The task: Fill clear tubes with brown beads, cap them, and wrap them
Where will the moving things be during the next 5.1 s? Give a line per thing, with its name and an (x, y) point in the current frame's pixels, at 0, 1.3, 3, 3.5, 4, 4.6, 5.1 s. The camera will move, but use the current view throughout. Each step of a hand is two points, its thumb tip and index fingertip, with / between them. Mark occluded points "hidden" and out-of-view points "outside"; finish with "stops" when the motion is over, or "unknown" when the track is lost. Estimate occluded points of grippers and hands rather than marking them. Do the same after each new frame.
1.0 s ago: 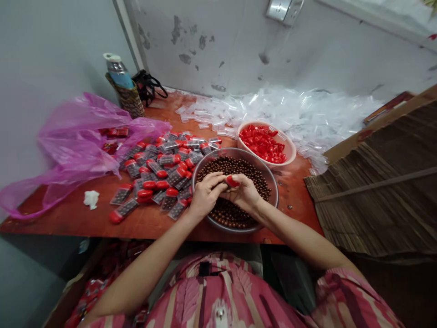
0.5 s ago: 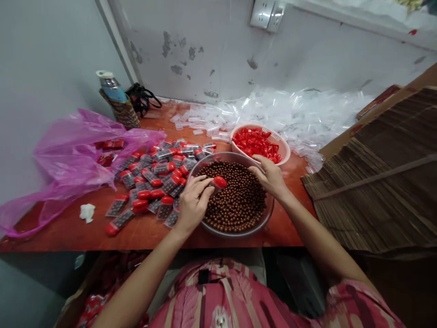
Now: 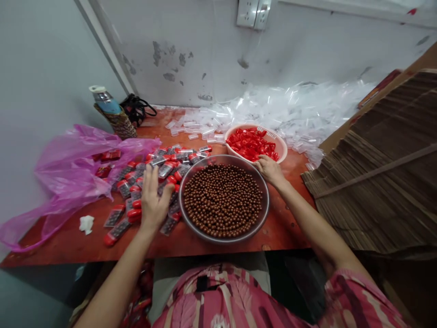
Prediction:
clear bowl of brown beads: (224, 199) (264, 174) (260, 171) stops
stack of red printed wrappers: hidden hidden hidden hidden (86, 166) (171, 212) (186, 211)
left hand: (175, 188)/(159, 169) (273, 219)/(262, 188) (84, 159)/(92, 161) unknown

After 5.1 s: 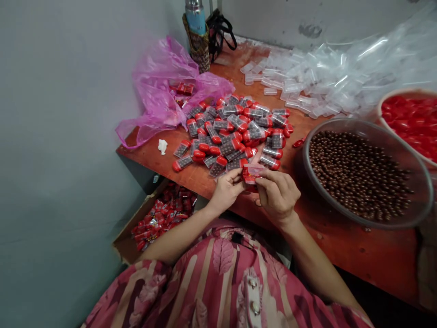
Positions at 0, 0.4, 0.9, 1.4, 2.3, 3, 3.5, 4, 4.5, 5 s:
stack of red printed wrappers: (252, 175) (247, 188) (250, 180) (238, 190) (262, 189) (253, 189) (268, 192) (279, 198) (269, 189) (269, 189)
stack of red printed wrappers: hidden hidden (156, 137) (144, 144) stops
left hand: (254, 183)/(255, 170) (245, 176)/(249, 184) (145, 127)/(154, 137) (134, 138)/(133, 136) (259, 178)/(258, 184) (247, 163)/(248, 183) (282, 170)/(266, 185) (304, 184)/(291, 183) (172, 153)/(168, 143) (160, 150)/(159, 147)
right hand: (260, 180)/(257, 182) (258, 182)/(254, 185) (258, 177)/(266, 176) (245, 185)/(252, 184) (269, 175)/(270, 183) (251, 180)/(254, 190) (278, 182)/(270, 193) (290, 191)/(288, 190) (279, 197)/(280, 192) (278, 199)/(279, 195)

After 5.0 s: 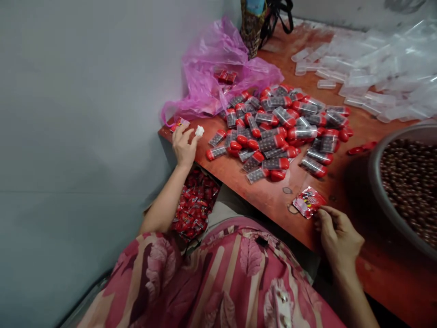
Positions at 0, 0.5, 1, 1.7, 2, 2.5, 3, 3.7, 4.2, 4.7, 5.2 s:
red-capped tube of beads: (216, 152) (215, 153) (322, 229) (330, 208) (330, 202) (320, 207) (326, 201) (317, 204) (304, 211) (279, 216) (263, 213)
red printed wrapper sleeve: hidden hidden hidden (316, 195) (316, 199) (309, 201) (303, 193) (300, 198) (290, 210) (267, 220) (252, 220)
left hand: (198, 136)/(196, 133) (214, 161)/(213, 149) (311, 229)/(330, 204) (313, 201)/(321, 195) (319, 199)/(315, 194) (320, 208)/(311, 211) (312, 197)/(303, 201) (309, 211)/(301, 214) (222, 189)/(222, 198) (217, 210)/(217, 217) (254, 225)/(258, 220)
right hand: (321, 210)/(320, 206) (326, 218)/(328, 212) (323, 232)/(319, 223) (340, 213)/(334, 211) (336, 207)/(331, 206) (326, 213)/(322, 207) (332, 206)/(326, 205) (318, 208)/(314, 206) (304, 218)/(300, 209) (280, 226)/(276, 217) (263, 224)/(262, 220)

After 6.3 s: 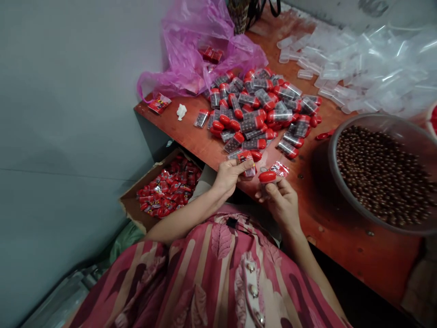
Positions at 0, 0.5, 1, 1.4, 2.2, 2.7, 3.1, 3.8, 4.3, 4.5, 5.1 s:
red-capped tube of beads: (268, 180) (264, 179) (262, 178) (262, 176) (263, 174) (262, 176) (259, 174) (257, 173) (248, 178) (214, 178) hidden
red printed wrapper sleeve: (247, 164) (250, 163) (253, 160) (256, 158) (258, 162) (257, 163) (253, 161) (254, 163) (246, 175) (213, 176) hidden
left hand: (255, 161)/(250, 166) (255, 158)/(250, 165) (261, 164)/(256, 166) (264, 167)/(259, 165) (266, 173)/(263, 177) (266, 175)/(261, 180) (264, 172)/(259, 177) (263, 178)/(258, 177) (252, 187)/(251, 192) (218, 188)/(222, 186) (274, 180)/(279, 172)
right hand: (267, 185)/(266, 183) (260, 187)/(266, 180) (258, 184)/(265, 178) (258, 183)/(265, 179) (259, 184)/(267, 179) (260, 185)/(269, 181) (256, 186)/(266, 182) (257, 188)/(264, 179) (247, 191)/(258, 185) (236, 202)/(244, 186) (284, 197)/(284, 198)

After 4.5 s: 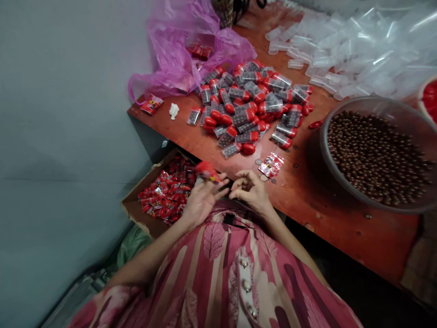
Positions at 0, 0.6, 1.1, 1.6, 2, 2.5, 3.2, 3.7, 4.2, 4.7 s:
red-capped tube of beads: (281, 139) (281, 139) (281, 139) (280, 138) (277, 129) (253, 170) (256, 169) (259, 169) (258, 171) (256, 172)
red printed wrapper sleeve: hidden hidden (282, 161) (257, 159) (238, 158) (241, 152) (251, 156) (251, 154) (251, 157) (252, 160)
left hand: (212, 182)/(217, 180) (269, 170)/(274, 162) (274, 173)/(277, 161) unknown
right hand: (231, 194)/(238, 178) (279, 186)/(279, 188) (282, 165)/(290, 157) (277, 137)/(284, 138) (272, 133)/(282, 124) (248, 181)/(257, 169) (252, 178)/(265, 166) (254, 179)/(265, 167) stops

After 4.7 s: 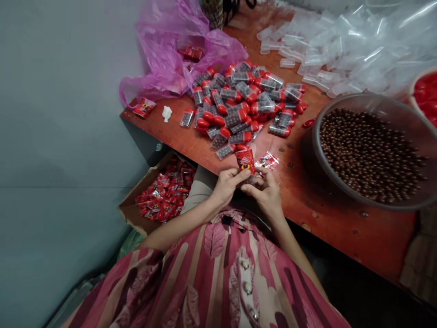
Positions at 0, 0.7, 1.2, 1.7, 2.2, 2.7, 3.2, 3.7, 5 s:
red-capped tube of beads: (250, 173) (243, 172) (244, 172) (190, 170) hidden hidden hidden hidden hidden
red printed wrapper sleeve: (245, 161) (241, 155) (240, 156) (187, 165) hidden hidden hidden hidden hidden
red-capped tube of beads: (279, 130) (279, 130) (279, 130) (279, 130) (279, 130) (279, 130) (280, 130) (269, 142) (255, 170)
red printed wrapper sleeve: hidden hidden hidden hidden hidden (277, 159) (248, 164) (231, 153) (251, 149)
left hand: (250, 171)/(247, 181) (244, 163)/(246, 171) (247, 168)/(246, 173) (196, 178)/(208, 174) (265, 169)/(268, 158) (272, 172)/(274, 161) (254, 167)/(250, 172) (229, 148)/(231, 153) (258, 161)/(256, 167)
right hand: (247, 183)/(257, 169) (250, 183)/(256, 174) (247, 184)/(252, 180) (239, 187)/(247, 179) (281, 176)/(282, 179) (276, 164)/(284, 155) (281, 124)/(287, 125) (265, 147)/(266, 147) (254, 175)/(256, 171)

